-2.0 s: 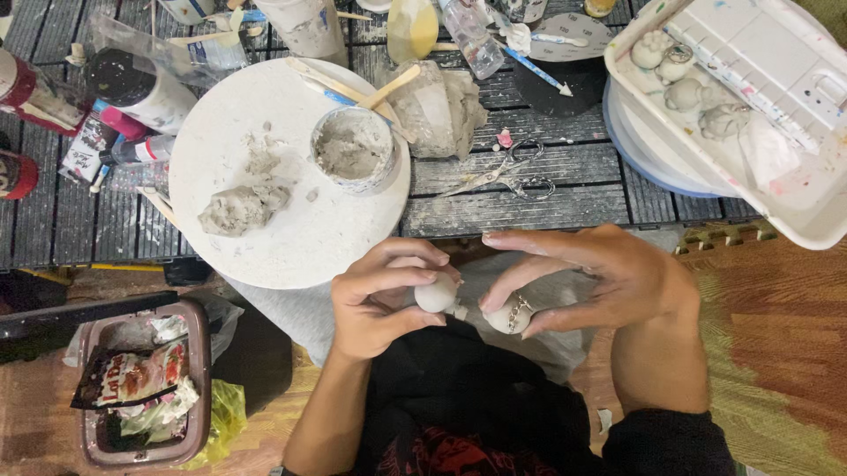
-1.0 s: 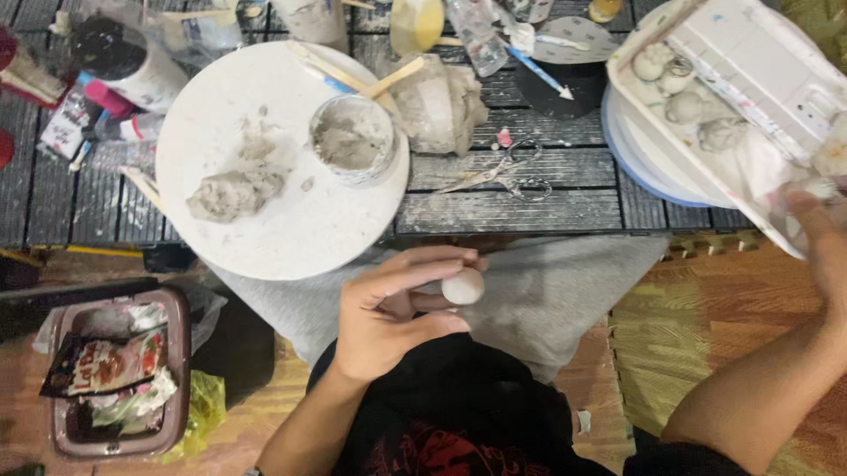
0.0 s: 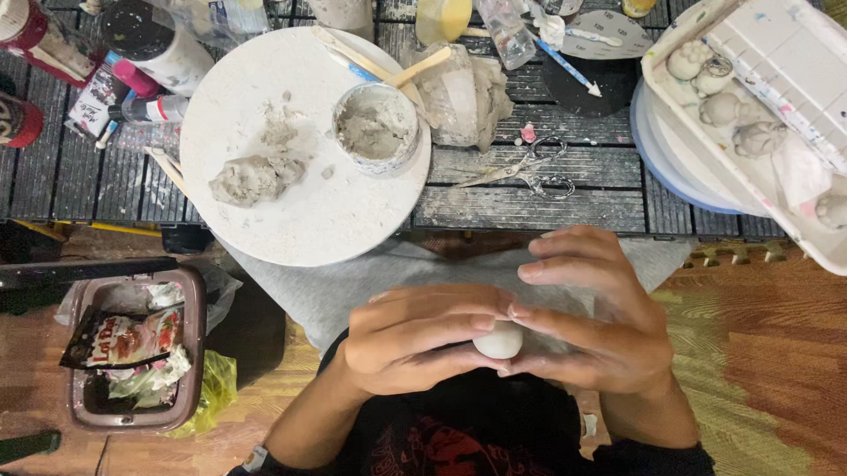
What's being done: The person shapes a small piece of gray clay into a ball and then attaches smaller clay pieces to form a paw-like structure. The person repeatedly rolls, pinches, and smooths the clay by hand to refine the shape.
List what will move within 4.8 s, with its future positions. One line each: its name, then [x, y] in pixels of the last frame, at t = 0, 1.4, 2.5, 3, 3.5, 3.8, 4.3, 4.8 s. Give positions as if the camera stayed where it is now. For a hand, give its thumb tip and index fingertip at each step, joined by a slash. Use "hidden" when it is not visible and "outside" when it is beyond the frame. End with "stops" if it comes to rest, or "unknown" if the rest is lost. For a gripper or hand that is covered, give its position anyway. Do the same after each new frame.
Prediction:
smooth gray clay ball: [498, 340] [494, 297] [512, 326] [515, 305] [511, 312] [508, 310] [500, 327] [500, 349]
left hand: [500, 365]/[492, 317] [469, 303]/[498, 273] [504, 338]/[526, 315] [514, 344]/[515, 284] [505, 328]/[510, 293] [494, 342]/[499, 267] [486, 366]/[496, 309] [489, 370]/[493, 335]
right hand: [502, 386]/[513, 319] [488, 314]/[520, 304] [497, 360]/[509, 305] [496, 331]/[529, 281] [491, 326]/[516, 305] [490, 328]/[515, 301] [503, 333]/[515, 334] [527, 407]/[515, 304]

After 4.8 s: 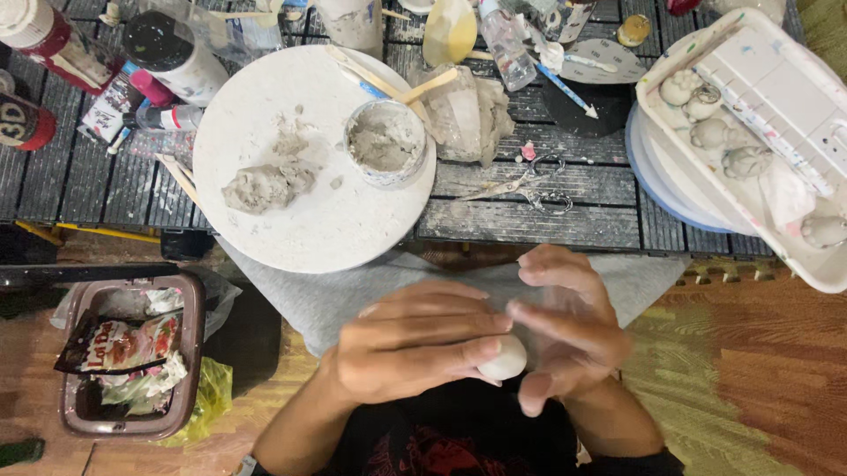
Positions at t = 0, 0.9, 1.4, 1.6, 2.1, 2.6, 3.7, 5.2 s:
smooth gray clay ball: [502, 357] [499, 330] [494, 311] [494, 304] [478, 274] [465, 280] [457, 296] [455, 318]
left hand: [490, 378]/[496, 342] [485, 354]/[493, 313] [480, 323]/[488, 293] [478, 317]/[487, 284] [451, 274]/[473, 249] [430, 261]/[472, 269] [431, 308]/[478, 256] [450, 352]/[438, 295]
right hand: [527, 416]/[516, 314] [511, 373]/[508, 312] [528, 311]/[498, 294] [512, 294]/[494, 286] [516, 250]/[479, 244] [473, 308]/[481, 256] [444, 346]/[458, 252] [448, 322]/[468, 297]

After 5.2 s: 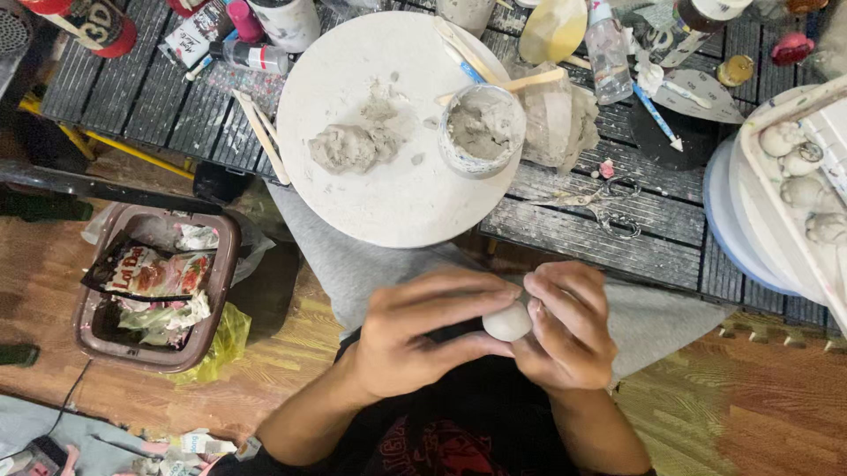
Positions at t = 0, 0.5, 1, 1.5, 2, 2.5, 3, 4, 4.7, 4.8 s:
smooth gray clay ball: [507, 320] [459, 252] [424, 213] [419, 212] [419, 211] [421, 211] [422, 212] [418, 204] stops
left hand: [499, 352]/[503, 293] [467, 279]/[455, 234] [437, 237]/[427, 204] [434, 236]/[424, 206] [434, 232]/[422, 202] [435, 233]/[423, 201] [436, 234]/[426, 202] [430, 218]/[415, 190] stops
right hand: [490, 322]/[523, 302] [478, 272]/[509, 232] [404, 172]/[392, 123] [399, 169]/[394, 139] [400, 165]/[405, 140] [400, 163]/[395, 127] [402, 167]/[399, 139] [401, 167]/[404, 146] [479, 197]/[479, 175] [483, 213]/[483, 193]

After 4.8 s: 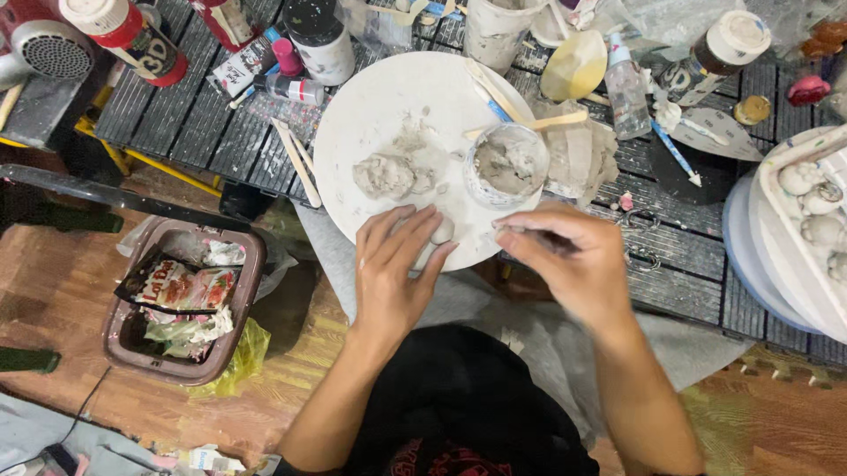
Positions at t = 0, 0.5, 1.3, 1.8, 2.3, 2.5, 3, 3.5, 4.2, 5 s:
small gray clay piece: [502, 229] [500, 262] [530, 287] [550, 303] [544, 293] [541, 289] [534, 279] [550, 310] [544, 269] hidden
left hand: [450, 247]/[437, 216] [483, 278]/[490, 244] [551, 321]/[570, 279] [564, 334]/[584, 288] [537, 293]/[555, 276] [519, 264]/[537, 255] [522, 264]/[559, 283] [535, 310]/[561, 307] [537, 278]/[550, 273] [512, 225]/[588, 152]
right hand: [504, 240]/[504, 221] [509, 256]/[498, 246] [553, 296]/[564, 243] [559, 307]/[534, 240] [559, 305]/[552, 249] [566, 292]/[574, 247] [543, 298]/[552, 269] [540, 325]/[558, 296] [548, 284]/[556, 273] [498, 438]/[568, 274]

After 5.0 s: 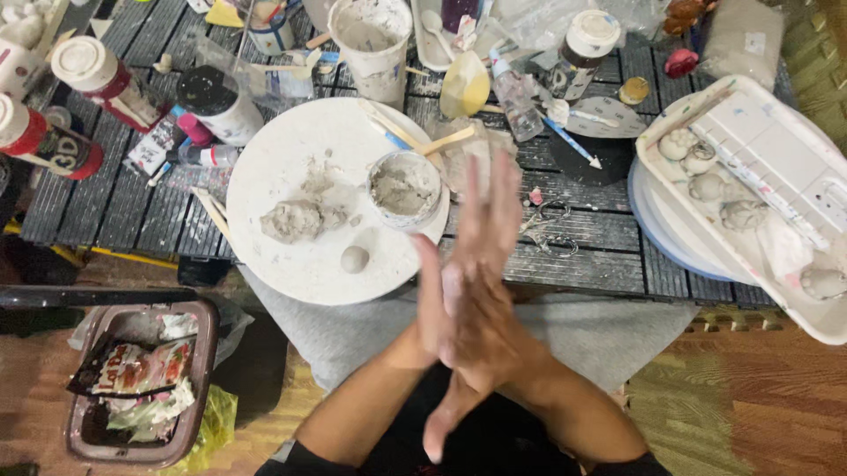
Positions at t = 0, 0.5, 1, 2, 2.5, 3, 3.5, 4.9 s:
left hand: [408, 242]/[476, 160] [400, 198]/[494, 152] [429, 281]/[458, 205] [378, 253]/[467, 195] [421, 243]/[508, 199] [407, 245]/[498, 207] [396, 238]/[481, 203] [403, 250]/[495, 213]
right hand: [438, 450]/[446, 279] [420, 464]/[422, 347] [430, 396]/[450, 242] [410, 431]/[412, 307] [407, 406]/[432, 307] [436, 403]/[473, 264] [435, 405]/[455, 268] [415, 360]/[483, 257]

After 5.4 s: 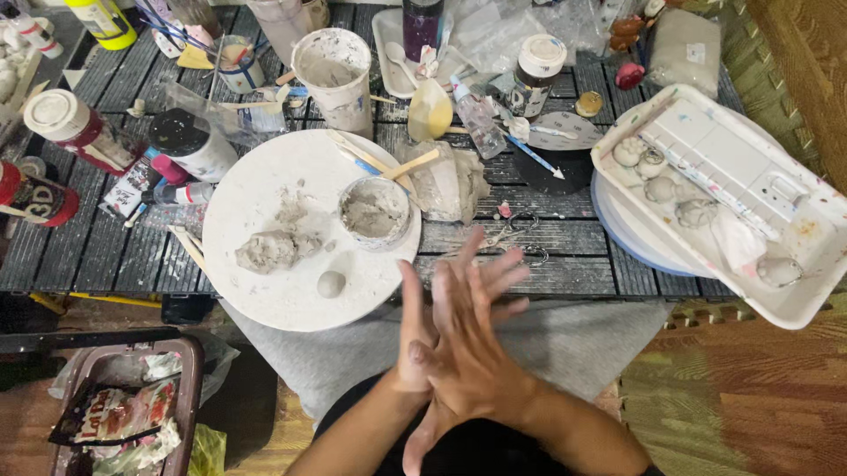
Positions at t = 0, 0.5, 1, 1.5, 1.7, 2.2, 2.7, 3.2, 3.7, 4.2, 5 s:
smooth gray clay ball: [331, 283] [331, 283] [331, 283] [331, 283] [331, 283] [341, 286] [389, 348] [396, 368] [402, 389] [415, 390] [424, 391]
small gray clay piece: hidden hidden [446, 320] [464, 333] [486, 325] [446, 317] [419, 362] [433, 384] [449, 405] [455, 405] [460, 396]
left hand: [386, 264]/[481, 227] [390, 427]/[424, 283] [409, 256]/[488, 250] [415, 271]/[479, 246] [394, 319]/[396, 274] [346, 304]/[344, 269] [391, 376]/[392, 325] [397, 406]/[399, 351] [399, 427]/[406, 373] [415, 426]/[415, 375] [425, 420]/[409, 384]
right hand: [428, 451]/[434, 337] outside/[454, 319] [452, 366]/[446, 303] [461, 351]/[466, 332] [483, 341]/[493, 308] [448, 329]/[447, 303] [412, 380]/[422, 355] [421, 399]/[439, 379] [442, 412]/[462, 411] [446, 444]/[462, 411] [459, 417]/[473, 377]

